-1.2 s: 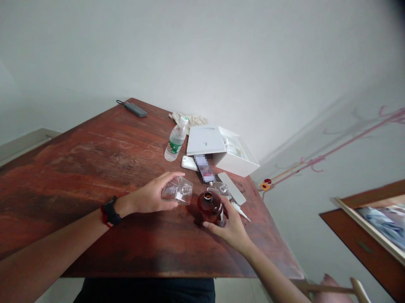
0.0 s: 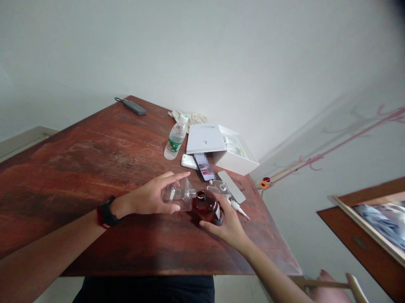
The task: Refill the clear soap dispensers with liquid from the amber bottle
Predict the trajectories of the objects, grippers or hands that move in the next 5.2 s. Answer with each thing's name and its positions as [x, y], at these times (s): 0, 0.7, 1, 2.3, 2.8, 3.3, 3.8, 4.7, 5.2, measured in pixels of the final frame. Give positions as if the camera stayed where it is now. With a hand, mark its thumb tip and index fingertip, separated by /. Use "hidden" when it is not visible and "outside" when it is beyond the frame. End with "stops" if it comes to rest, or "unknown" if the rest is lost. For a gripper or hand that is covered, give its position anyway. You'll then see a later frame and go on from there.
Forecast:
left hand: [179, 209]/[190, 174] [180, 209]/[189, 176] [179, 209]/[189, 177] [178, 215]/[187, 184] [178, 214]/[186, 185] [178, 217]/[186, 187] stops
right hand: [200, 222]/[207, 194] [200, 223]/[207, 193] [200, 222]/[206, 194] [206, 226]/[205, 195] [208, 223]/[204, 192] [210, 223]/[205, 192] [210, 222]/[205, 192] [212, 221]/[205, 191] [214, 220]/[205, 191]

